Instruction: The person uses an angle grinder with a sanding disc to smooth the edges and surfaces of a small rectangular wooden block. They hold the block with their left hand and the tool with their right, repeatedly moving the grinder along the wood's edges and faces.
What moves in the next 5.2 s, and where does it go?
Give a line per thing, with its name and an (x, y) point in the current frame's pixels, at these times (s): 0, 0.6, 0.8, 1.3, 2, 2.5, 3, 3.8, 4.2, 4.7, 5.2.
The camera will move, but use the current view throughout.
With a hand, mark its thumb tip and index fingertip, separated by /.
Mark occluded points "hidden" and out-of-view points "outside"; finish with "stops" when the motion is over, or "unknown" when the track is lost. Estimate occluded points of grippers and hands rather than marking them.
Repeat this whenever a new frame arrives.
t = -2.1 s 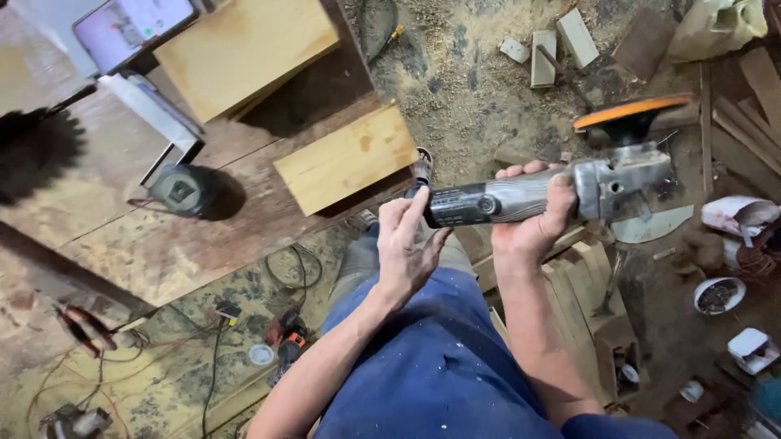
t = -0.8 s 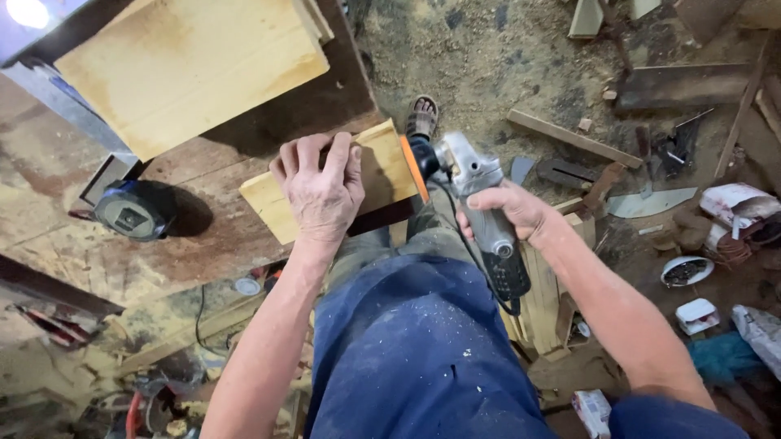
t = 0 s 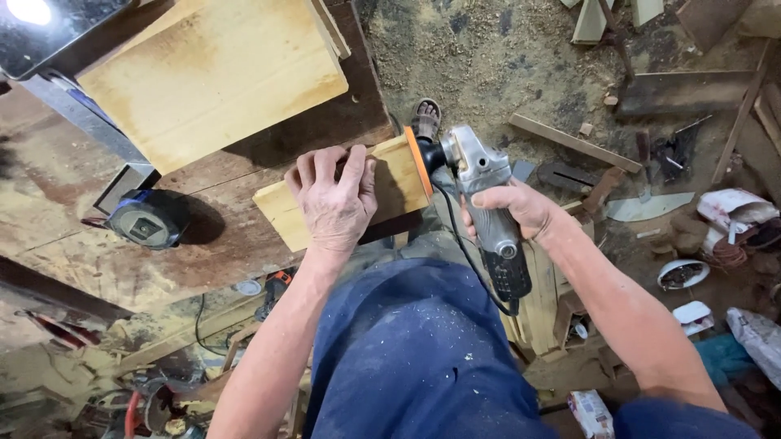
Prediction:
angle grinder with orange sanding disc: (488, 202) (491, 209) (492, 206) (492, 200) (495, 199) (495, 201) (496, 204) (498, 208) (502, 231) (499, 214) (494, 190)
small rectangular wooden block: (342, 191) (342, 195) (341, 194) (339, 190) (336, 188) (342, 189) (347, 192) (341, 189) (355, 189) (373, 177) (367, 188)
left hand: (369, 161)/(363, 151) (370, 161)/(365, 152) (370, 160)/(366, 150) (372, 160)/(368, 152) (370, 160)/(367, 151) (372, 157)/(369, 145) (372, 159)/(373, 148) (373, 157)/(373, 150) (376, 155)/(376, 148) (382, 155)/(384, 144) (380, 161)/(381, 151)
right hand: (473, 202)/(464, 203) (476, 207)/(464, 203) (476, 210)/(466, 211) (475, 201)/(465, 204) (478, 203)/(467, 203) (478, 205)/(467, 206) (480, 209)/(468, 206) (483, 215)/(470, 213) (485, 236)/(475, 232) (482, 216)/(473, 217) (477, 193)/(465, 192)

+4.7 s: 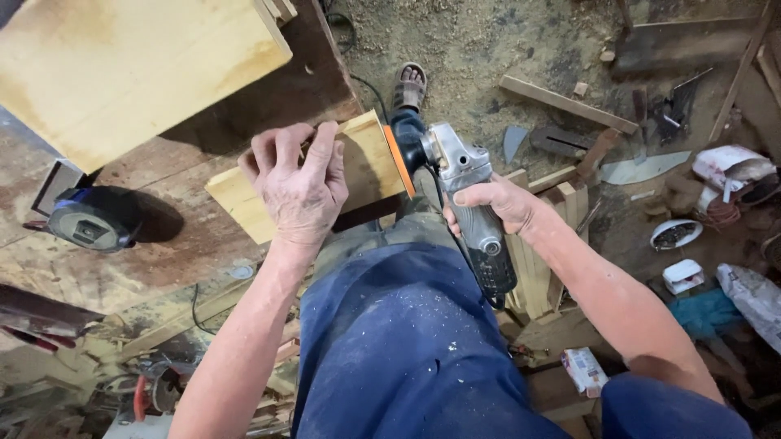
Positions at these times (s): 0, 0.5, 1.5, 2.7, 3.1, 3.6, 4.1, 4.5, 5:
angle grinder with orange sanding disc: (471, 198) (464, 173) (461, 193) (450, 135) (441, 149) (443, 137) (449, 143) (457, 173) (481, 187)
small rectangular wooden block: (307, 177) (306, 185) (280, 174) (288, 115) (261, 146) (262, 145) (264, 136) (264, 135) (274, 166)
left hand: (333, 142)/(335, 129) (332, 149)/(333, 137) (318, 122)/(305, 118) (321, 61)/(315, 57) (302, 90)/(293, 82) (296, 89)/(289, 85) (301, 82)/(290, 78) (306, 80)/(294, 76) (350, 169)/(315, 106)
right hand: (453, 201)/(445, 201) (445, 177)/(434, 175) (446, 193)/(434, 191) (436, 121)/(429, 138) (422, 140)/(414, 152) (421, 128)/(414, 139) (429, 136)/(414, 135) (442, 172)/(427, 167) (465, 187)/(453, 187)

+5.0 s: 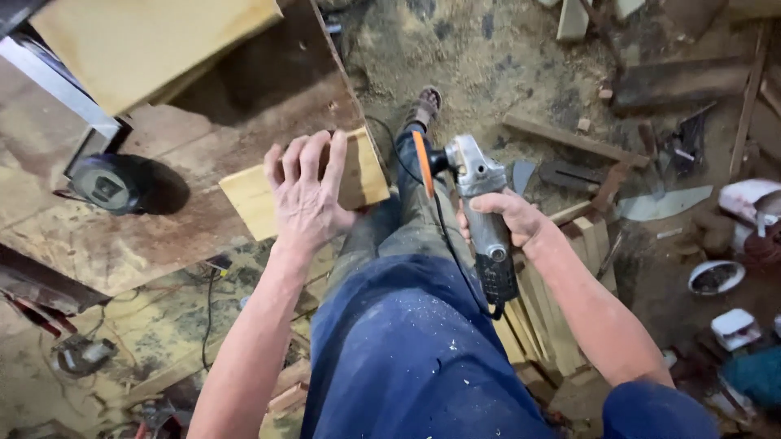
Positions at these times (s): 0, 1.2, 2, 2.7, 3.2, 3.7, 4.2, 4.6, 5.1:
angle grinder with orange sanding disc: (484, 207) (463, 199) (458, 180) (465, 197) (465, 197) (460, 182) (487, 130) (531, 177) (459, 184)
small rectangular wooden block: (305, 183) (315, 170) (314, 174) (313, 176) (313, 177) (314, 178) (274, 181) (275, 168) (289, 138)
left hand: (367, 190)/(340, 133) (374, 175)/(344, 121) (376, 184)/(347, 125) (378, 185)/(346, 127) (368, 188)/(345, 128) (371, 190)/(346, 127) (309, 153)/(194, 147) (310, 219)/(316, 132) (349, 166)/(305, 79)
right hand: (470, 207)/(459, 209) (447, 199)/(439, 198) (441, 179)/(431, 180) (448, 200)/(441, 200) (448, 201)/(441, 201) (443, 184)/(434, 186) (468, 126)/(453, 122) (519, 171)/(501, 173) (445, 184)/(437, 178)

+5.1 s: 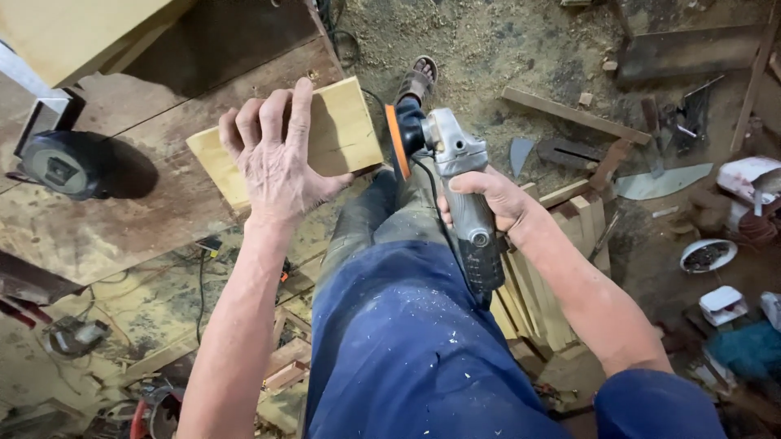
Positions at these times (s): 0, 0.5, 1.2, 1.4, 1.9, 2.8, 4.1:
angle grinder with orange sanding disc: (465, 189) (462, 194) (465, 191) (465, 192) (458, 172) (461, 182) (458, 158)
left hand: (351, 170)/(303, 84) (364, 163)/(306, 88) (355, 157)/(314, 90) (358, 165)/(318, 92) stops
right hand: (451, 190)/(441, 181) (446, 198)/(439, 186) (450, 195)/(442, 191) (451, 198)/(442, 196) (440, 176)/(434, 170) (445, 189)/(438, 186) (445, 164)/(434, 168)

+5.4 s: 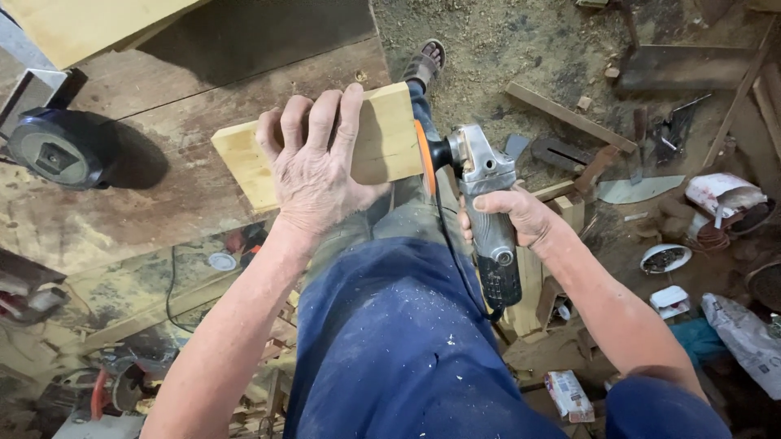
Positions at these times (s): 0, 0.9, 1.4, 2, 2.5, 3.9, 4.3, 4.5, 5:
angle grinder with orange sanding disc: (491, 205) (490, 185) (490, 168) (488, 209) (488, 203) (482, 183) (519, 158) (579, 184) (580, 184)
small rectangular wooden block: (321, 146) (323, 150) (321, 152) (318, 151) (318, 151) (312, 153) (308, 160) (209, 226) (63, 231)
left hand: (390, 166)/(354, 88) (374, 176)/(354, 92) (378, 175)/(352, 93) (385, 173)/(351, 94) (380, 175)/(351, 94) (391, 175)/(349, 98) (360, 200)/(334, 117) (267, 258)/(195, 202) (211, 73)/outside
right hand: (476, 208)/(463, 208) (475, 189)/(465, 188) (476, 173)/(460, 172) (471, 215)/(461, 207) (471, 207)/(457, 201) (465, 188)/(449, 170) (498, 157)/(478, 154) (571, 175)/(548, 170) (572, 171)/(546, 166)

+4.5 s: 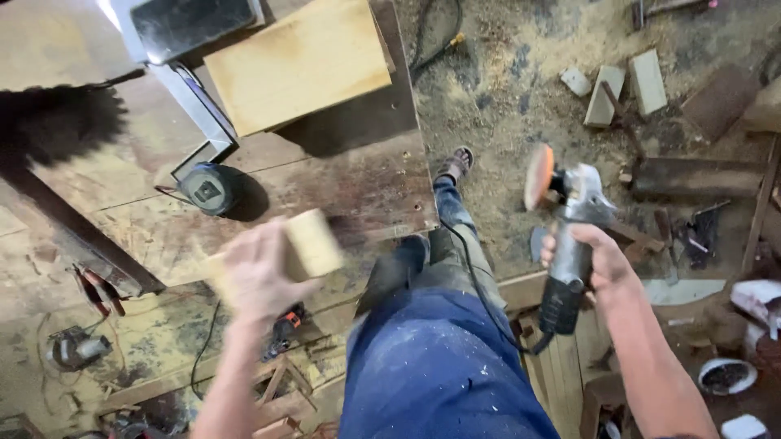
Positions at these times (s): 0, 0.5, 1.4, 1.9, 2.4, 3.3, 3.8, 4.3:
angle grinder with orange sanding disc: (574, 241) (576, 243) (512, 226) (508, 213) (513, 188) (519, 213) (515, 225) (516, 210)
small rectangular wooden block: (275, 259) (174, 250) stops
small rectangular wooden block: (299, 63) (299, 63) (395, 154) (394, 142) (390, 147) (391, 148) (399, 136) (398, 140)
left hand: (318, 277)/(282, 222) (316, 139)/(290, 68) (414, 201)/(404, 121) (425, 197)/(409, 122) (423, 197)/(411, 125) (423, 202)/(412, 123) (426, 178)/(415, 117) (428, 186)/(417, 122)
right hand: (565, 233)/(548, 231) (567, 231)/(546, 229) (496, 221)/(483, 224) (494, 210)/(482, 215) (497, 184)/(484, 189) (506, 213)/(493, 216) (502, 225)/(490, 225) (503, 211)/(495, 214)

